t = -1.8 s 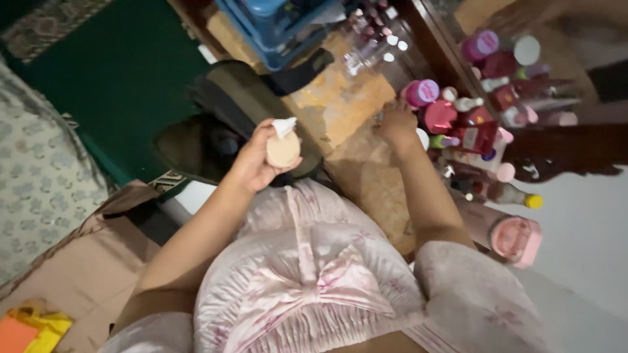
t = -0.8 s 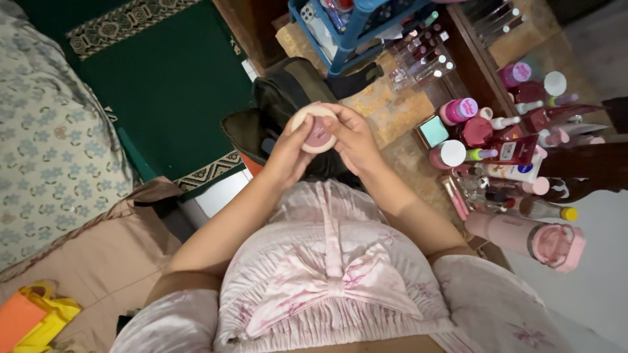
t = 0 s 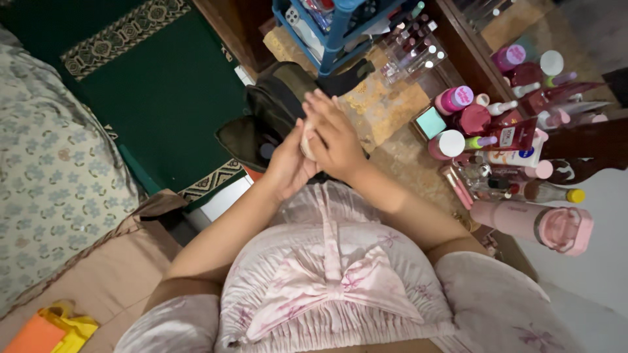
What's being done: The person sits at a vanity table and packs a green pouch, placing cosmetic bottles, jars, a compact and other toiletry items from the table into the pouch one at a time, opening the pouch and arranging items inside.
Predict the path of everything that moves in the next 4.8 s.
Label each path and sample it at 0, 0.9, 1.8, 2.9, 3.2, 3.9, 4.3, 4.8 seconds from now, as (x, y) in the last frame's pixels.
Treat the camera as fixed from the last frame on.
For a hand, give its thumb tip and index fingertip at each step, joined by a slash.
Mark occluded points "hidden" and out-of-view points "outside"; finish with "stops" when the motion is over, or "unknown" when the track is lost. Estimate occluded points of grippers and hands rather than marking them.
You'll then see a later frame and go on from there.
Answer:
round beige compact: (309, 141) (338, 133) (422, 95) (406, 105) stops
small jar with blue lid: hidden hidden hidden hidden hidden hidden (266, 128) (284, 137)
olive green pouch: (275, 113) (275, 113) (275, 113) (285, 123) (286, 132) (283, 133) (272, 118) (272, 118)
left hand: (298, 120)/(326, 119) (323, 113)/(343, 123) (299, 96)/(314, 101) (246, 163)/(250, 144) (240, 170)/(240, 147) (241, 176)/(242, 151) (235, 136)/(229, 123) (263, 118)/(282, 122)
right hand: (313, 133)/(309, 109) (340, 125)/(346, 105) (419, 108)/(432, 82) (252, 131)/(247, 128) (252, 123)/(248, 127) (254, 128)/(255, 133) (269, 128)/(273, 134) (310, 114)/(307, 99)

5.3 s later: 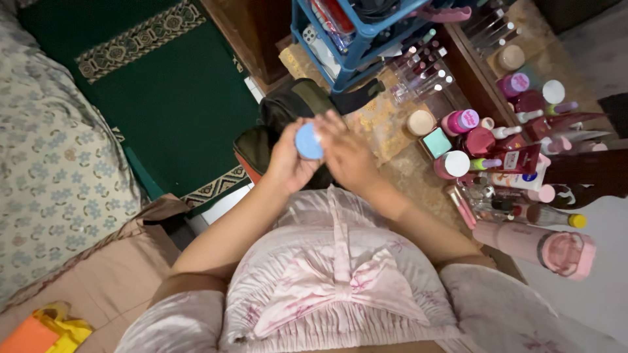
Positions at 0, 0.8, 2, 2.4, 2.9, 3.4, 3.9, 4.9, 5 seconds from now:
small jar with blue lid: (309, 141) (319, 136) (337, 130) (328, 143) (319, 142) (333, 142) (338, 142) (475, 105) (466, 104)
small white tissue: hidden hidden (361, 118) (353, 129) (341, 136) hidden hidden hidden hidden
left hand: (299, 118)/(311, 122) (302, 122)/(323, 121) (308, 125)/(332, 124) (305, 128)/(343, 131) (318, 134)/(336, 132) (351, 165)/(331, 122) (347, 158)/(334, 126) (389, 140)/(383, 123) (382, 139)/(375, 124)
right hand: (324, 142)/(314, 129) (323, 155)/(324, 128) (340, 146)/(341, 119) (325, 158)/(331, 124) (327, 157)/(325, 128) (356, 138)/(330, 132) (369, 145)/(364, 131) (471, 117)/(481, 94) (465, 113)/(470, 96)

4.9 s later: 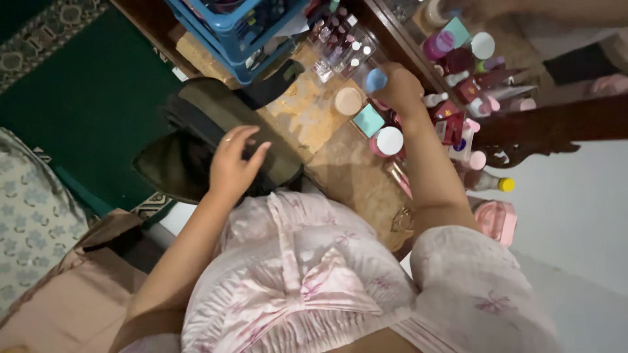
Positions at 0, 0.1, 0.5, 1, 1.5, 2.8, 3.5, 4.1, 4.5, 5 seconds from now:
small jar with blue lid: (375, 80) (372, 78) (362, 81) (353, 88) stops
round pink compact: hidden hidden hidden hidden hidden (191, 159) (191, 160) (191, 165) (211, 177) (222, 157)
olive green pouch: (218, 135) (218, 135) (218, 135) (218, 135) (213, 150) (104, 196) stops
left hand: (268, 147)/(256, 129) (262, 145)/(251, 130) (233, 145)/(221, 134) (156, 161)/(118, 154) (170, 192)/(148, 169) (188, 163)/(180, 135) (162, 148)/(197, 129) (155, 151)/(193, 130) (192, 154)/(228, 144) (194, 157)/(218, 134)
right hand: (373, 94)/(379, 67) (372, 88)/(374, 68) (365, 94)/(370, 76) (342, 106)/(353, 86) (195, 170)/(193, 164) (213, 175)/(210, 173) (188, 186)/(172, 169) (219, 187)/(197, 170) (206, 193)/(196, 155) (236, 141)/(226, 125)

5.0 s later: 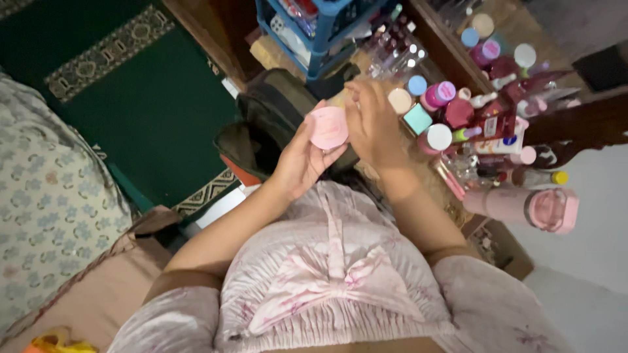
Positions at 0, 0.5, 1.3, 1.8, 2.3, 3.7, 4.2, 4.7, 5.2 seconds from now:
round pink compact: (328, 127) (321, 132) (321, 138) (330, 140) (310, 133) (431, 130) (425, 133) (422, 138) (422, 138)
small white tissue: hidden (325, 115) (329, 117) (344, 112) (306, 136) hidden hidden (391, 137) hidden
olive green pouch: (273, 120) (273, 120) (273, 120) (273, 120) (273, 120) (273, 120) (273, 120) (273, 120) (273, 137)
left hand: (307, 123)/(324, 108) (310, 124)/(327, 107) (304, 134)/(323, 120) (313, 137)/(331, 121) (294, 122)/(324, 113) (334, 128)/(341, 126) (287, 128)/(292, 127) (252, 160)/(223, 135) (237, 177)/(225, 150)
right hand: (352, 108)/(346, 92) (331, 125)/(329, 97) (330, 130)/(326, 100) (351, 118)/(339, 102) (313, 146)/(306, 126) (428, 141)/(439, 119) (424, 143)/(431, 127) (385, 141)/(382, 135) (255, 164)/(256, 166)

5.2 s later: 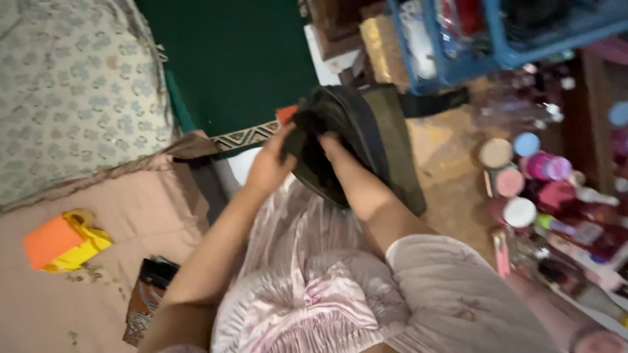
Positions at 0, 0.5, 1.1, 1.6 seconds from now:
peach tube with blue cap: hidden hidden (322, 144) (353, 164)
olive green pouch: (353, 145) (358, 140) (355, 146) (336, 150)
left hand: (290, 158)/(289, 124) (292, 164)/(288, 132) (293, 163)/(299, 136) (345, 160)/(359, 162)
right hand: (311, 127)/(311, 128) (302, 117)/(300, 117) (336, 150)/(333, 144) (398, 170)/(385, 157)

